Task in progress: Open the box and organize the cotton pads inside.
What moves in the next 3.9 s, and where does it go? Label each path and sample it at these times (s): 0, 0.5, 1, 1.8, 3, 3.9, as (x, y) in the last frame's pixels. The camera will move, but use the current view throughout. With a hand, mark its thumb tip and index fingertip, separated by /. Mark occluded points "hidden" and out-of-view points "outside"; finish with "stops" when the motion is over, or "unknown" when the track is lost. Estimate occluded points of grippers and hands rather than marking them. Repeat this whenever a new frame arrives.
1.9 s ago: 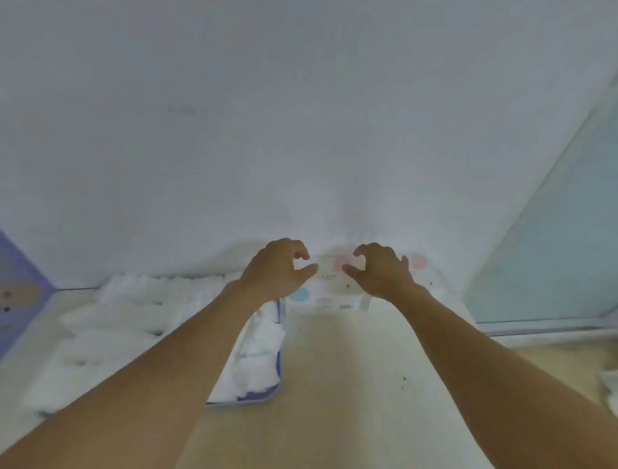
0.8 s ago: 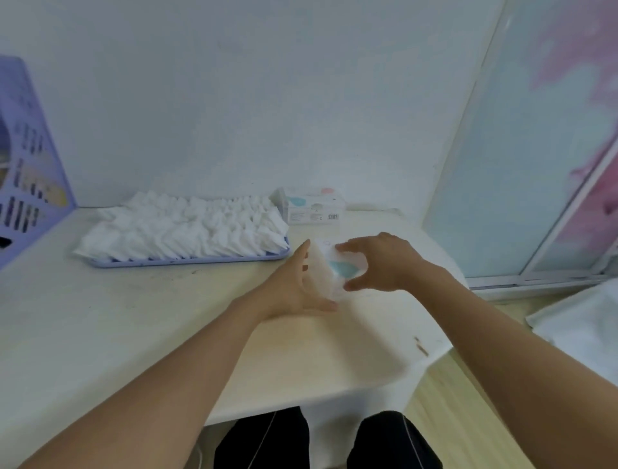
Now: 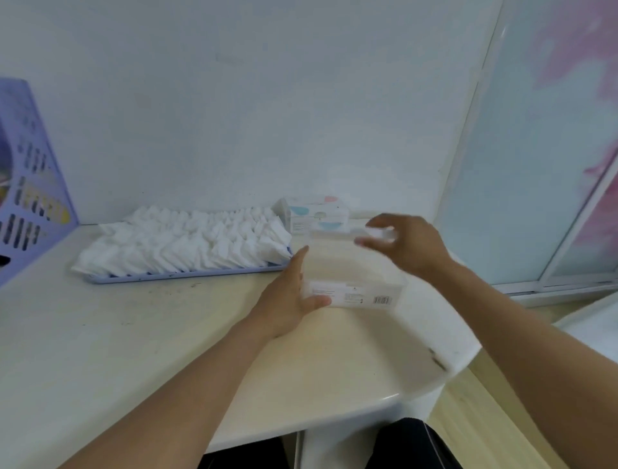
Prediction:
clear plastic box with hinged lid: (352, 278) (348, 264) (361, 269) stops
stack of white cotton pads: hidden hidden hidden (269, 239) (256, 233) (259, 232)
left hand: (332, 300)/(309, 248) (338, 295)/(327, 256) (210, 245)/(212, 238) (233, 236)/(231, 229) (239, 229)/(253, 231) (243, 234)/(254, 232)
right hand: (357, 238)/(367, 227) (325, 283)/(345, 291) (256, 258)/(266, 233) (278, 245)/(278, 242) (269, 222)/(268, 219) (274, 221)/(273, 223)

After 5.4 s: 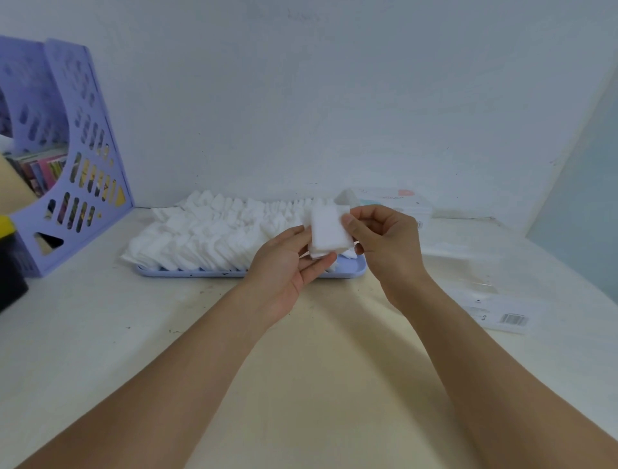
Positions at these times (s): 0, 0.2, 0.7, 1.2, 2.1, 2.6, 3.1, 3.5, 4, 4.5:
stack of white cotton pads: (330, 230) (326, 234) (327, 237) (310, 243) (271, 221) (287, 221) (326, 232) (321, 235) (327, 241) (325, 232)
left hand: (318, 229)/(326, 228) (315, 219)/(325, 228) (326, 238)/(343, 234) (309, 244)/(324, 223) (273, 218)/(255, 206) (273, 216)/(282, 214) (300, 210)/(327, 222) (322, 234)/(319, 212) (327, 239)/(338, 241) (319, 241)/(347, 232)
right hand: (347, 218)/(348, 219) (343, 221)/(343, 223) (338, 202)/(337, 184) (323, 220)/(313, 210) (305, 261)/(317, 255) (363, 202)/(362, 214) (337, 226)/(331, 234) (329, 227)/(335, 235) (305, 233)/(334, 176) (300, 266)/(327, 179)

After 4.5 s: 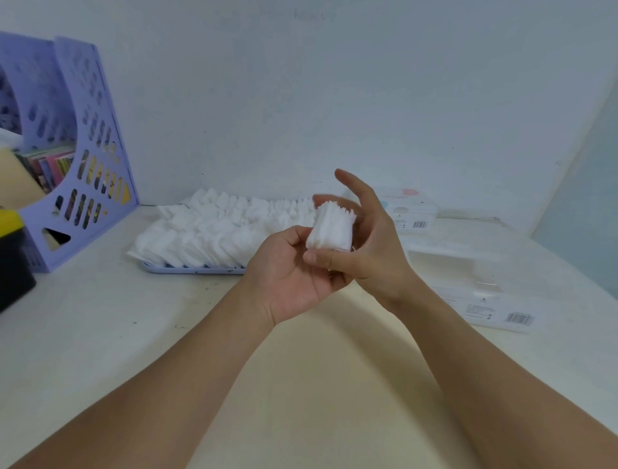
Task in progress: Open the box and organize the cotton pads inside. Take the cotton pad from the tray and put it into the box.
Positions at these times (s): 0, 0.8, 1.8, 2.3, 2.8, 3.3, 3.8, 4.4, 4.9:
stack of white cotton pads: (331, 229) (275, 230) (267, 218) (303, 224) (324, 230) (321, 230) (344, 232) (494, 231) (503, 280)
left hand: (324, 238)/(353, 229) (293, 214)/(287, 210) (277, 220)/(274, 220) (309, 229)/(310, 225) (308, 229)/(310, 237) (312, 219)/(327, 225) (343, 232)/(346, 230) (460, 244)/(439, 215) (452, 309)/(417, 295)
right hand: (306, 263)/(333, 176) (332, 247)/(335, 189) (324, 248)/(335, 264) (340, 214)/(323, 216) (338, 227)/(336, 213) (335, 205)/(345, 185) (335, 213)/(334, 202) (465, 218)/(478, 224) (460, 277)/(485, 254)

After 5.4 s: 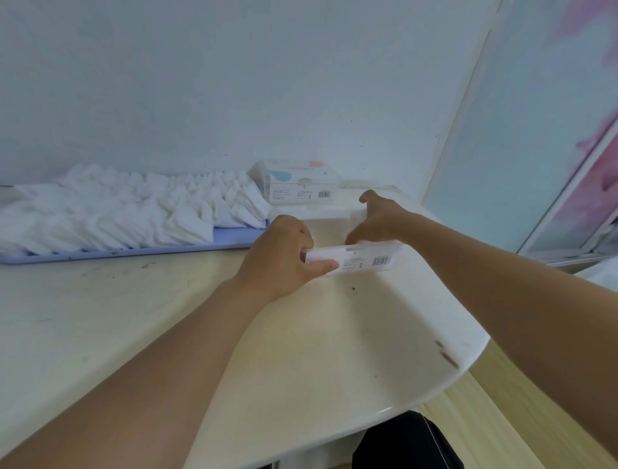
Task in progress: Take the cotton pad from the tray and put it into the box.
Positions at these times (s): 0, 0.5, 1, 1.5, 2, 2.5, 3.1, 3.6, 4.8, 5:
stack of white cotton pads: (361, 232) (348, 228) stops
stack of white cotton pads: hidden hidden hidden (185, 229) (186, 227) (204, 200) (187, 216) (113, 186) (90, 188) (94, 188)
left hand: (335, 263)/(306, 259) (282, 184)/(274, 174) (115, 220)/(134, 203) (149, 229)/(161, 206) (154, 241)/(160, 207) (166, 224)/(160, 199) (183, 209)/(200, 209) (111, 171)/(125, 178) (84, 177)/(89, 188) (88, 180)/(93, 191)
right hand: (344, 240)/(362, 204) (311, 162)/(325, 152) (165, 237)/(194, 210) (191, 229)/(204, 230) (163, 242)/(199, 237) (207, 209)/(220, 219) (168, 251)/(163, 177) (189, 214)/(190, 185) (131, 238)/(176, 239) (160, 235)/(181, 232)

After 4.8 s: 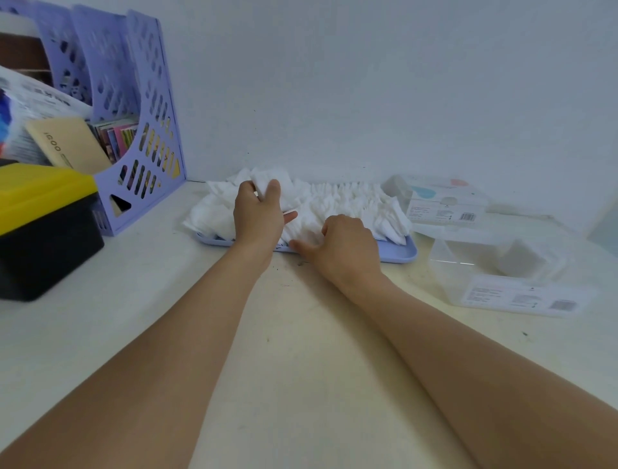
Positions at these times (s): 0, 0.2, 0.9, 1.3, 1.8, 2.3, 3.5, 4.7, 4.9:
stack of white cotton pads: (270, 190) (273, 190) (273, 187) (293, 201) (336, 209) (328, 209) (333, 215) (346, 217) (347, 215)
left hand: (270, 180)/(272, 189) (272, 183)/(274, 192) (272, 180)/(272, 191) (288, 191)/(288, 202) (321, 200)/(337, 199) (314, 193)/(322, 198) (318, 203)/(325, 209) (332, 204)/(339, 207) (331, 205)/(340, 207)
right hand: (294, 237)/(333, 244) (315, 237)/(338, 238) (319, 235)/(335, 247) (369, 183)/(370, 209) (351, 198)/(340, 207) (332, 222)/(342, 206) (345, 217)/(345, 202) (359, 207)/(354, 196) (358, 199)/(358, 192)

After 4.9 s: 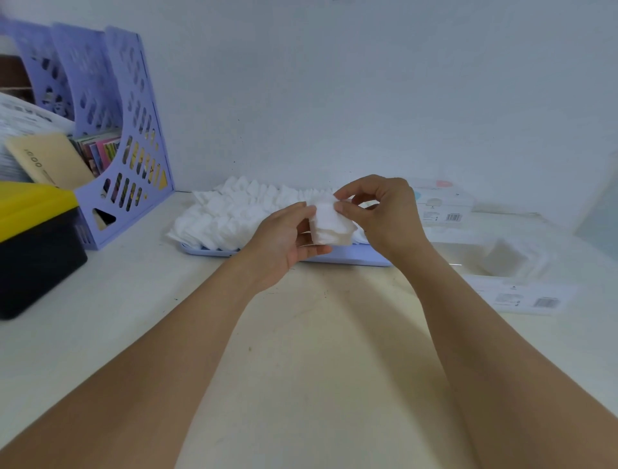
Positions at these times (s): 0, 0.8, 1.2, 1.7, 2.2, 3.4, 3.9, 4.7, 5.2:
stack of white cotton pads: (329, 220) (329, 221) (328, 227) (324, 229) (325, 229) (316, 217) stops
left hand: (312, 211)/(322, 212) (326, 221)/(332, 210) (323, 220)/(328, 215) (313, 226)/(315, 214) (320, 220)/(322, 219) (315, 217)/(318, 211) (312, 217)/(323, 216) (314, 214)/(320, 212) (314, 226)/(317, 218)
right hand: (339, 204)/(338, 197) (338, 201)/(334, 198) (337, 209)/(328, 209) (325, 219)/(321, 220) (340, 198)/(337, 212) (340, 202)/(334, 205) (324, 218)/(318, 224) (319, 207)/(310, 216) (330, 203)/(323, 198)

